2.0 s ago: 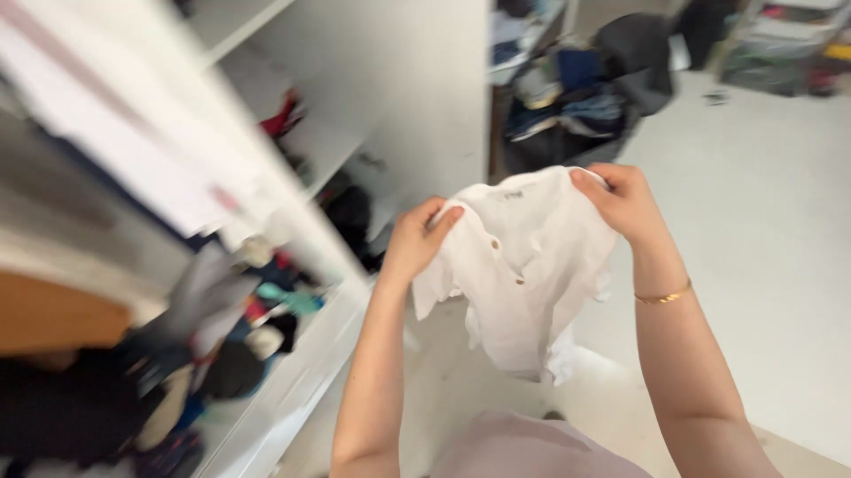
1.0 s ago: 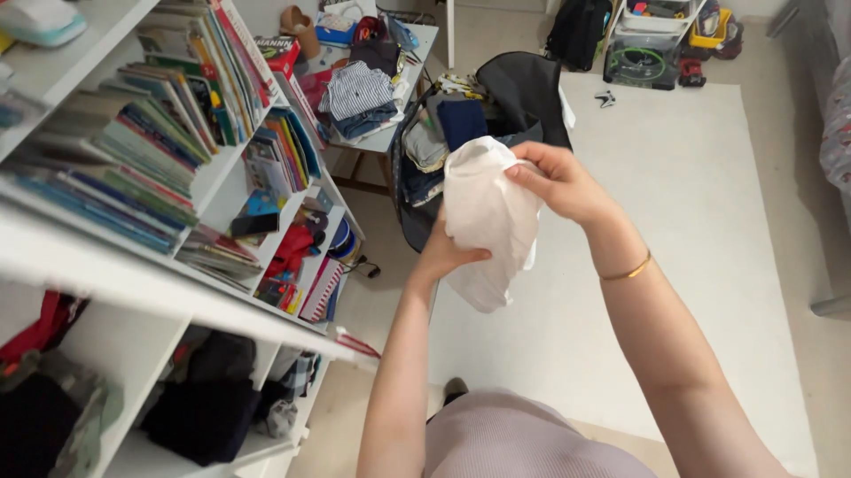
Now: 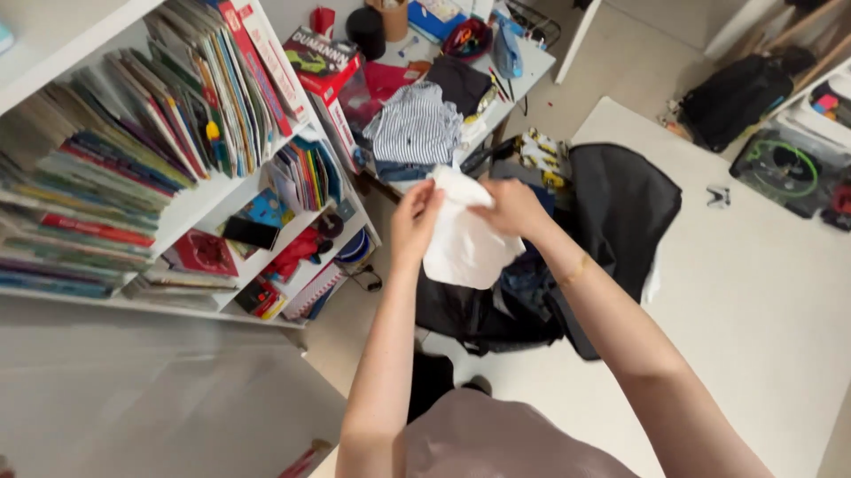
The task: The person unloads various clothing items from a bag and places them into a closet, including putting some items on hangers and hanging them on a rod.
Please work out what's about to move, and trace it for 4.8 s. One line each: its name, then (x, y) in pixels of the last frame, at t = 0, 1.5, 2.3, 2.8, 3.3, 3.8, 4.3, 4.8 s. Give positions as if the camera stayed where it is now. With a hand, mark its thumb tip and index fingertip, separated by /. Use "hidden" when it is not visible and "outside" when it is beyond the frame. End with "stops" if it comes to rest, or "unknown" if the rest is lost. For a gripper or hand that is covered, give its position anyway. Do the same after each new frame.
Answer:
white buttoned shirt: (465, 232) (420, 112) stops
navy blue garment: hidden (524, 209) (532, 192) (561, 121) (588, 107) (578, 153) (567, 126) (524, 191)
left hand: (445, 189)/(433, 179) (521, 205)/(515, 202) (538, 144)/(514, 159) (581, 128)/(569, 86) (574, 93)/(604, 65) (571, 112)/(577, 112) (533, 124)/(532, 114) (495, 225)/(490, 216)
right hand: (474, 213)/(482, 199) (539, 215)/(549, 213) (556, 172)/(550, 169) (591, 81)/(589, 73) (615, 74)/(628, 50) (694, 69)/(641, 105) (600, 123)/(617, 95) (551, 219)/(554, 211)

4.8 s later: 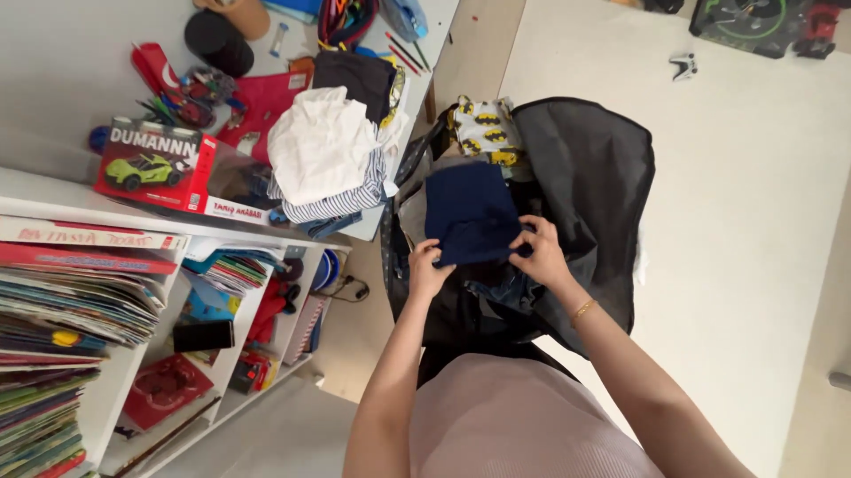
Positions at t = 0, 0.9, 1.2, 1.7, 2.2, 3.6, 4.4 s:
navy blue garment: (472, 212) (477, 215) (491, 220) (337, 165) (331, 181) (325, 176) (325, 176)
gray garment: (415, 210) (415, 210) (415, 210) (415, 210) (415, 210) (487, 173) (505, 180)
left hand: (452, 267)/(444, 259) (462, 228)/(436, 232) (459, 217)/(442, 231) (288, 186)/(272, 182) (303, 193)/(282, 195) (452, 205)/(442, 202) (455, 203)/(454, 202)
right hand: (512, 257)/(513, 248) (500, 211)/(518, 210) (513, 213)/(516, 209) (366, 163)/(366, 149) (342, 180)/(351, 173) (530, 177)/(522, 178) (563, 171)/(549, 157)

